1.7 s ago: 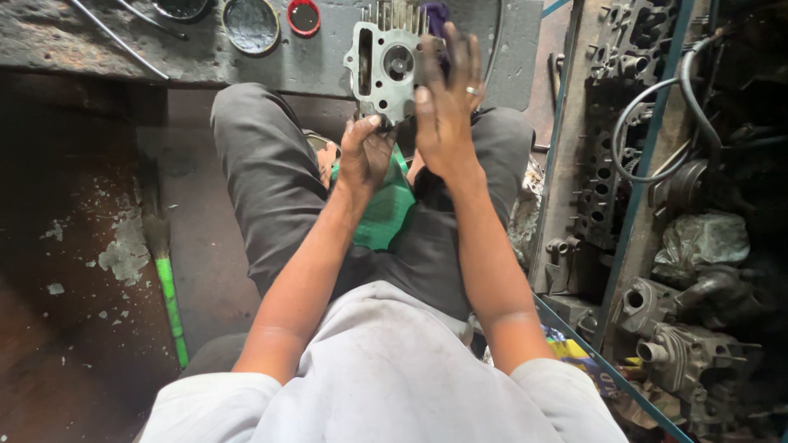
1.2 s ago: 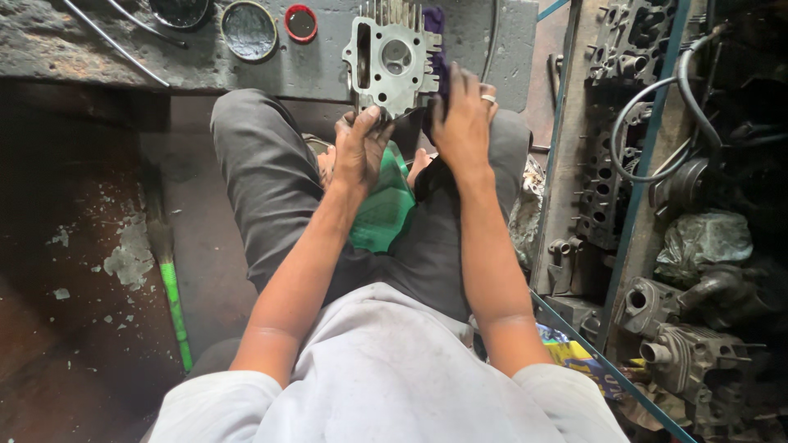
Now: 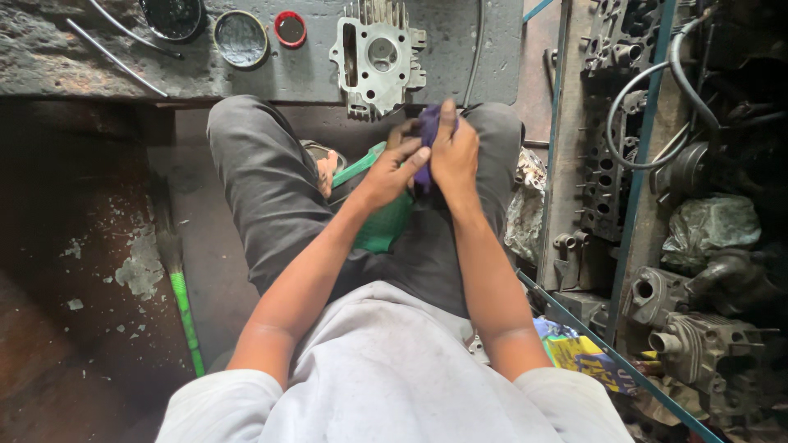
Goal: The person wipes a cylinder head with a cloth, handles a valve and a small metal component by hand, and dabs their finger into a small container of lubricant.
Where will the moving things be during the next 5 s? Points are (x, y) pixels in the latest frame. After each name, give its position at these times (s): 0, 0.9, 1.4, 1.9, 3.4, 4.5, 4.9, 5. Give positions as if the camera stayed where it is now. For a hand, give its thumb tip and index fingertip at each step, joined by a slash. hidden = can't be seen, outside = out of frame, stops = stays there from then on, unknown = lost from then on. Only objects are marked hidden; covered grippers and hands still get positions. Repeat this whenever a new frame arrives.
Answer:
purple cloth: (427, 138) (448, 66) stops
short dark rubber hose: (478, 52) (478, 52) (490, 14) (410, 163) (380, 228) (371, 214) (385, 209) (382, 203)
left hand: (424, 155)/(432, 142) (427, 165)/(422, 154) (424, 170)/(422, 157) (391, 155)/(376, 121) (342, 141)/(340, 170) (351, 164)/(351, 162) (391, 125)/(368, 98) (406, 116)/(385, 67)
right hand: (447, 106)/(434, 118) (477, 38)/(478, 23) (486, 29)/(493, 36) (417, 171)/(418, 166) (386, 240)/(386, 239) (375, 234)/(367, 206) (376, 159)/(375, 129) (374, 154)/(375, 126)

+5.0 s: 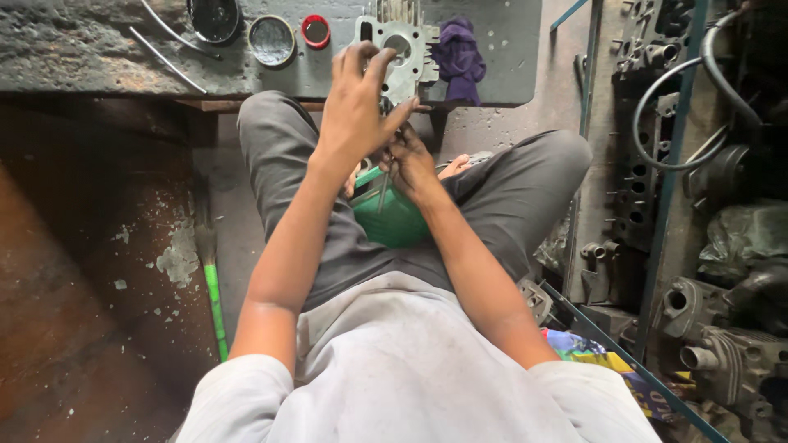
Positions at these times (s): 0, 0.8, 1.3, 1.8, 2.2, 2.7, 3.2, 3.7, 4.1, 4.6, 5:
silver finned cylinder head: (395, 55) (401, 50) (403, 46) (409, 46) (410, 47) (409, 50) (408, 43) (406, 48) stops
short dark rubber hose: (385, 185) (382, 157) (385, 151) (392, 144) (383, 148) (385, 151) hidden hidden hidden hidden (391, 121)
left hand: (412, 101)/(391, 51) (420, 100)/(404, 70) (420, 94)/(406, 65) (422, 97)/(408, 62) (422, 96)/(409, 63) (423, 98)/(410, 63) (429, 91)/(392, 15) (423, 99)/(379, 20) (418, 97)/(377, 21) (412, 99)/(372, 20) (373, 85)/(333, 39)
right hand: (387, 144)/(389, 117) (392, 124)/(395, 104) (395, 115)/(395, 100) (397, 123)/(399, 111) (402, 100)/(394, 109) (399, 126)/(402, 116) (397, 133)/(399, 123) (390, 142)/(393, 119) (390, 134)/(390, 126) (390, 135)/(399, 111) (381, 139)/(396, 128)

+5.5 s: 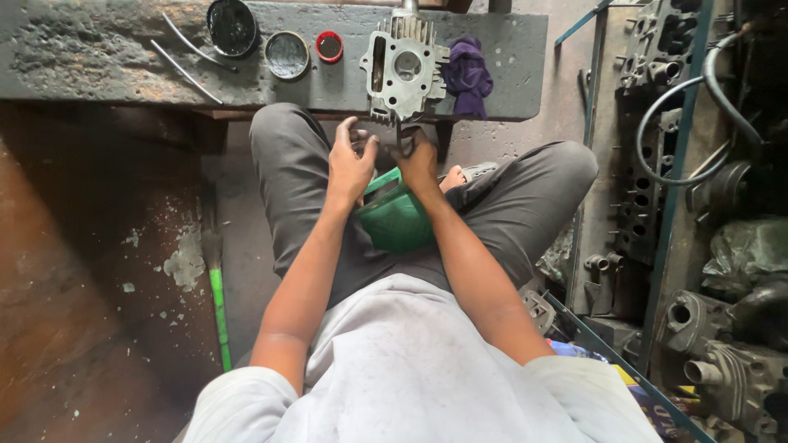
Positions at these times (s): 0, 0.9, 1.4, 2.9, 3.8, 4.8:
purple cloth: (468, 76) (468, 76) (472, 71) (449, 49) stops
left hand: (375, 140)/(354, 119) (408, 143)/(409, 139) (357, 120)/(370, 125) (383, 127)/(365, 108) (355, 131)/(376, 130) (417, 131)/(415, 134)
right hand: (390, 149)/(403, 136) (441, 147)/(437, 136) (465, 102)/(476, 69) (400, 11)/(381, 4) (442, 110)/(430, 113) (429, 127)/(413, 128)

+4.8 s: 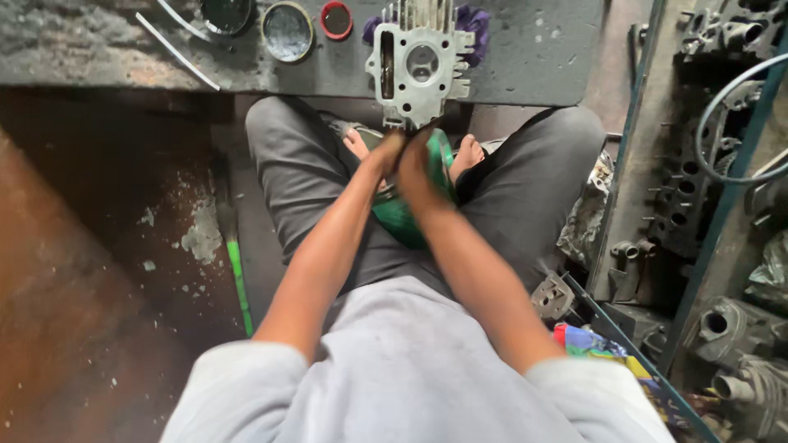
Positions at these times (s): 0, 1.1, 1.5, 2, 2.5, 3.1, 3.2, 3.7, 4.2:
left hand: (423, 135)/(421, 135) (421, 151)/(420, 145) (410, 146)/(408, 143) (408, 161)/(407, 154) (408, 163)/(407, 153) (416, 149)/(409, 135) (418, 137)/(412, 129) (421, 136)/(416, 128) (415, 142)/(410, 132)
right hand: (438, 121)/(420, 121) (472, 101)/(447, 97) (440, 112)/(417, 109) (459, 101)/(436, 100) (472, 90)/(453, 88) (456, 110)/(445, 107) (426, 130)/(415, 126) (418, 130)/(406, 129) (425, 118)/(415, 117)

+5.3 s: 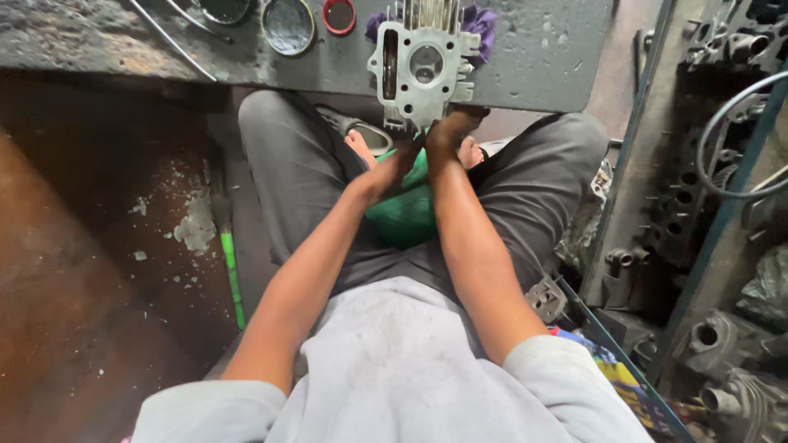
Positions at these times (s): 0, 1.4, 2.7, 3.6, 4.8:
left hand: (413, 168)/(411, 145) (418, 159)/(402, 139) (423, 131)/(403, 91) (442, 142)/(371, 93) (402, 167)/(387, 156)
right hand: (471, 95)/(466, 92) (438, 133)/(435, 126) (411, 131)/(415, 135) (421, 136)/(436, 126) (380, 86)/(394, 47)

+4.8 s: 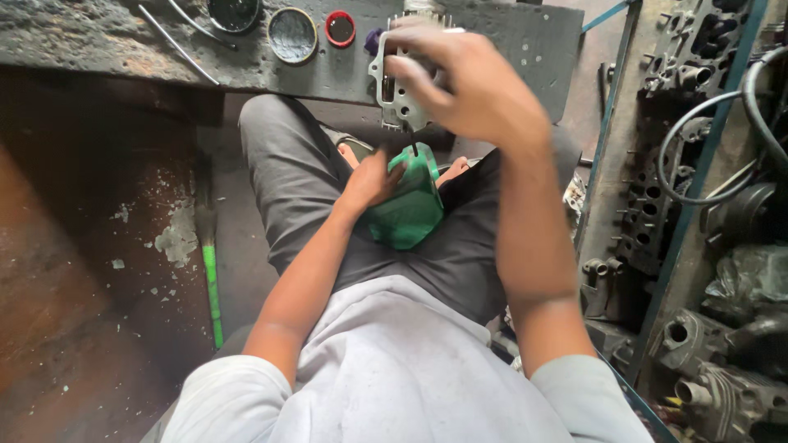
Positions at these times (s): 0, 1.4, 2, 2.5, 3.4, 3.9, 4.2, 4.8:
left hand: (404, 163)/(389, 153) (414, 138)/(408, 132) (413, 140)/(405, 136) (408, 142)/(400, 131) (345, 88)/(337, 27) (347, 88)/(337, 27) (347, 88)/(336, 26) (359, 74)/(338, 22)
right hand: (411, 62)/(420, 33) (440, 133)/(435, 145) (437, 134)/(430, 145) (419, 136)/(424, 137) (416, 140)/(415, 128) (417, 139)/(415, 126) (414, 139)/(417, 129) (418, 146)/(419, 133)

